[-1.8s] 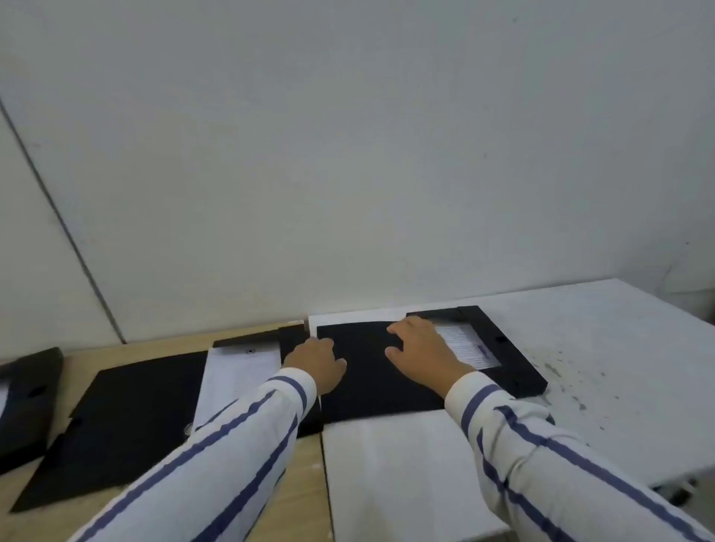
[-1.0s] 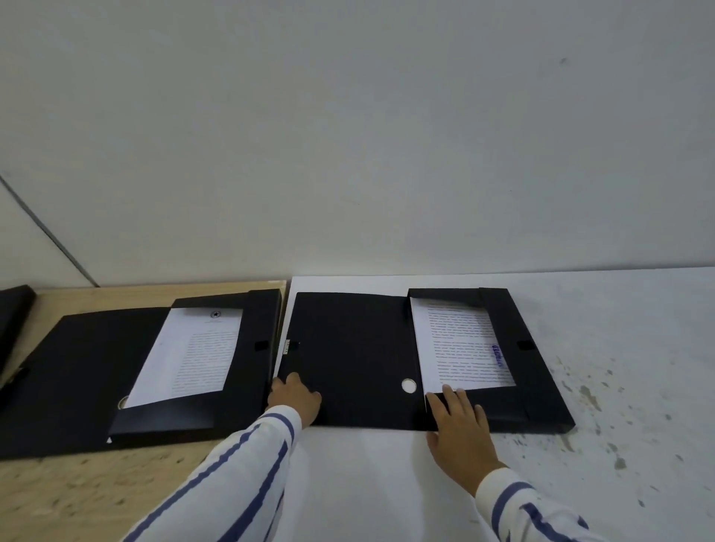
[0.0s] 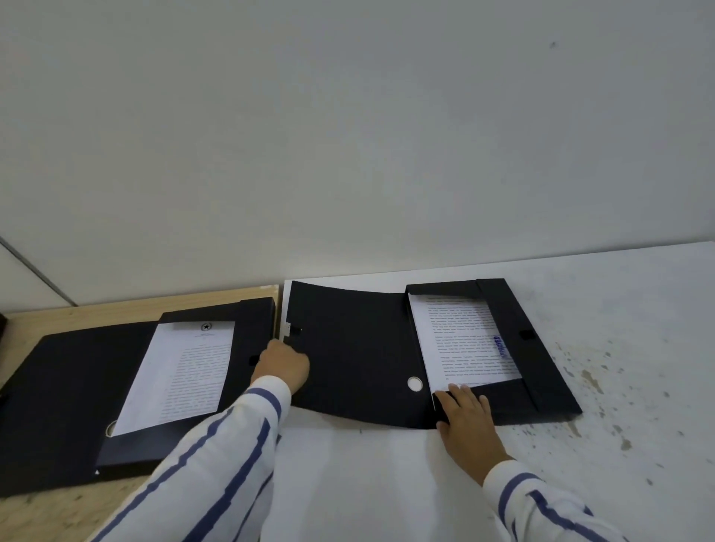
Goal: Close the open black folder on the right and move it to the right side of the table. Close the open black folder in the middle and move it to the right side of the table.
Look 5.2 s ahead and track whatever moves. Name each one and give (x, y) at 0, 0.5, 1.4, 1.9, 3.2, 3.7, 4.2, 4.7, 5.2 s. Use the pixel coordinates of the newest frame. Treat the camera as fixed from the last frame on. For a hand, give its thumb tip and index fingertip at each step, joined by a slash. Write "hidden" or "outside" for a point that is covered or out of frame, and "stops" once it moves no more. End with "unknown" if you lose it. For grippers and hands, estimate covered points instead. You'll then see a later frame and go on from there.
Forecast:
black box folder: (480, 352) (482, 350) (463, 353) (461, 353) (482, 298) stops
left hand: (296, 357)/(285, 352) (422, 300)/(418, 307) (470, 372)/(434, 342) (470, 370)/(425, 345) (444, 334)/(410, 317) (301, 362)/(275, 344) (118, 414)/(104, 400) outside outside
right hand: (437, 415)/(436, 385) (466, 400)/(467, 384) (553, 371)/(544, 350) (542, 375)/(542, 363) (465, 335)/(463, 317) (311, 371)/(310, 347) (144, 428)/(151, 396) (111, 471)/(123, 428) (111, 468)/(123, 430)

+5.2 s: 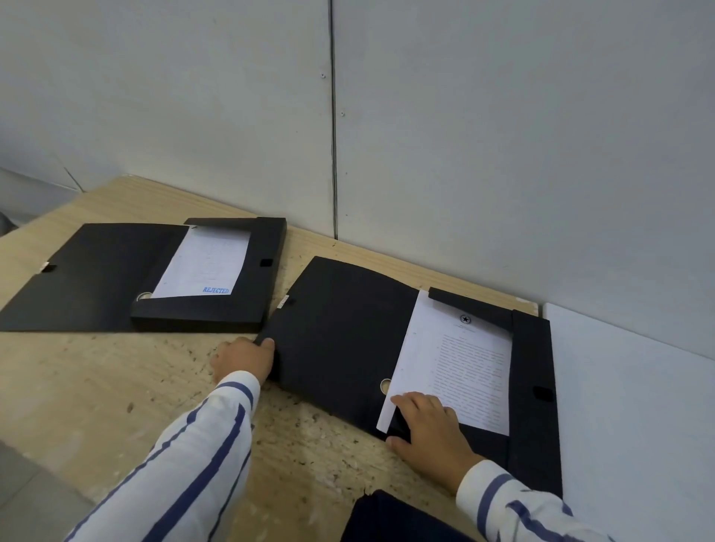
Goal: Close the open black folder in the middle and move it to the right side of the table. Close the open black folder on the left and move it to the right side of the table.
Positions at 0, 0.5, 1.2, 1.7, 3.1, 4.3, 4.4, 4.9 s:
black box folder: (471, 386) (474, 386) (476, 374) (469, 380) (657, 419) (680, 420) (669, 400) (669, 400)
left hand: (264, 337)/(249, 356) (366, 285)/(361, 299) (465, 399)/(447, 363) (453, 407)/(423, 357) (688, 451)/(630, 400) (672, 444)/(614, 389) (649, 434)/(600, 383) (445, 388)/(419, 345)
right hand: (386, 431)/(390, 393) (397, 423)/(406, 383) (559, 404)/(555, 383) (536, 439)/(557, 422) outside (714, 470)/(713, 443) (682, 459)/(680, 430) (456, 408)/(460, 376)

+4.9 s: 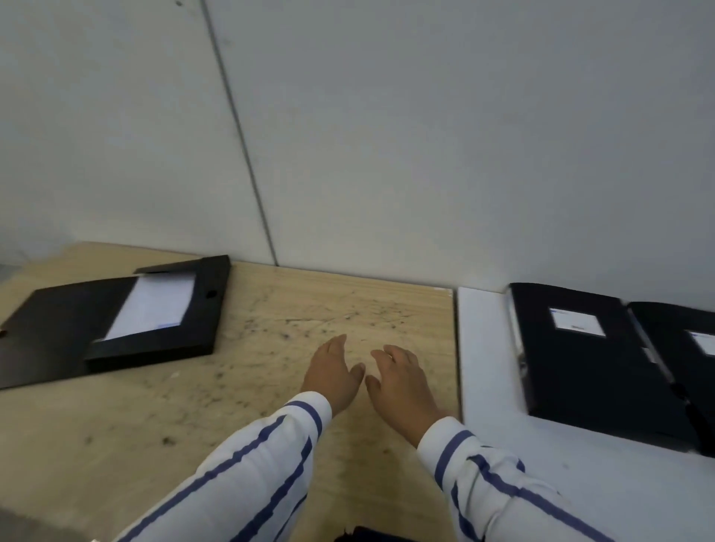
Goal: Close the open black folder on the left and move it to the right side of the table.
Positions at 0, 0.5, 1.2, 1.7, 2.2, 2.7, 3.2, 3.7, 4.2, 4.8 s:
black box folder: (162, 310) (162, 310) (162, 310) (193, 312) (197, 312) (180, 310) (172, 307) (196, 315) (197, 322) (247, 321)
left hand: (361, 360)/(340, 332) (157, 381)/(141, 357) (41, 372)/(22, 370) outside outside outside (120, 264)/(129, 266) (149, 327)/(142, 315) (138, 332)/(125, 325) (177, 330)/(174, 311)
right hand: (368, 372)/(373, 348) (162, 389)/(177, 363) (87, 363)/(94, 342) (97, 362)/(107, 346) (100, 364)/(111, 347) (101, 357)/(108, 341) (136, 260)/(137, 262) (200, 316)/(214, 290) (204, 328)/(229, 318) (241, 343)/(255, 333)

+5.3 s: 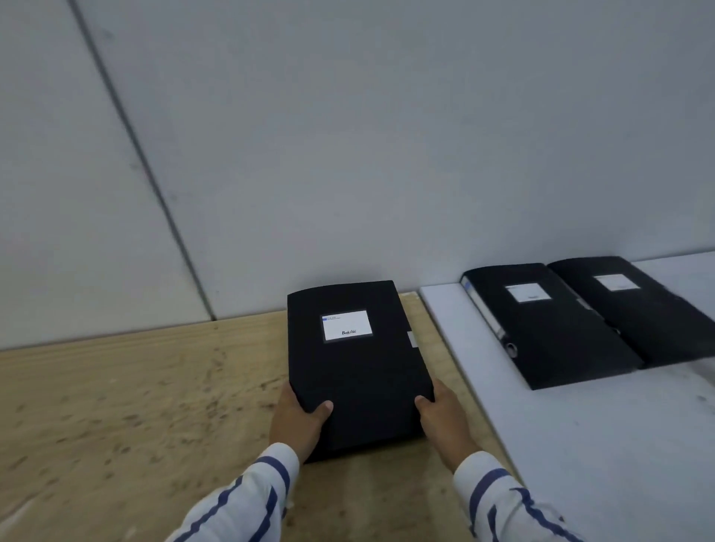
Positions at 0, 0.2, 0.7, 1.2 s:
black box folder: (356, 365) (412, 352) (437, 340) (435, 338)
left hand: (332, 401)/(306, 378) (393, 384)/(365, 363) (420, 368)/(390, 350) (420, 367)/(387, 352)
right hand: (419, 398)/(416, 382) (475, 381)/(470, 372) (494, 367)/(490, 359) (492, 362)/(495, 349)

